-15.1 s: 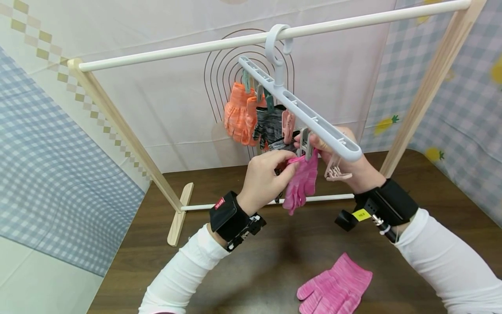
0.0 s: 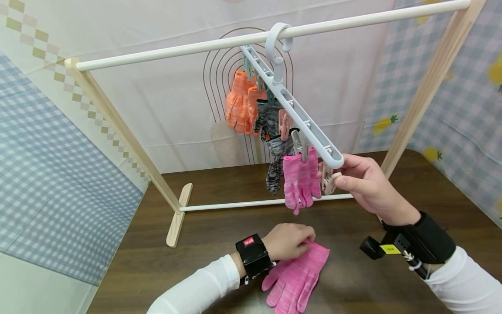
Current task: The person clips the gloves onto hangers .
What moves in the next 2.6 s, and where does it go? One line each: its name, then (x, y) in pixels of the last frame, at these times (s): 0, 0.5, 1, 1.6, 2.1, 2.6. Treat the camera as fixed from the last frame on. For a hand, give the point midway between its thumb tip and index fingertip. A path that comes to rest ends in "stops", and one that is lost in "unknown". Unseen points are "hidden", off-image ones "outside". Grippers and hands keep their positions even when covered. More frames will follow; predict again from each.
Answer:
pink knit glove: (297, 276) (302, 264) (303, 237) (306, 228) (312, 224) hidden
left hand: (310, 243) (312, 232) (308, 217) (306, 207) (311, 202) unknown

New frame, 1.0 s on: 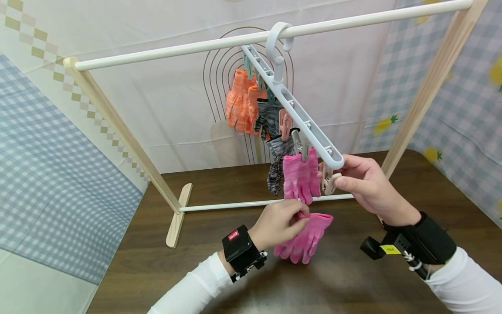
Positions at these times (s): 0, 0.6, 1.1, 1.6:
pink knit glove: (304, 237) (307, 229) (313, 224) hidden
left hand: (309, 218) (307, 207) (311, 203) unknown

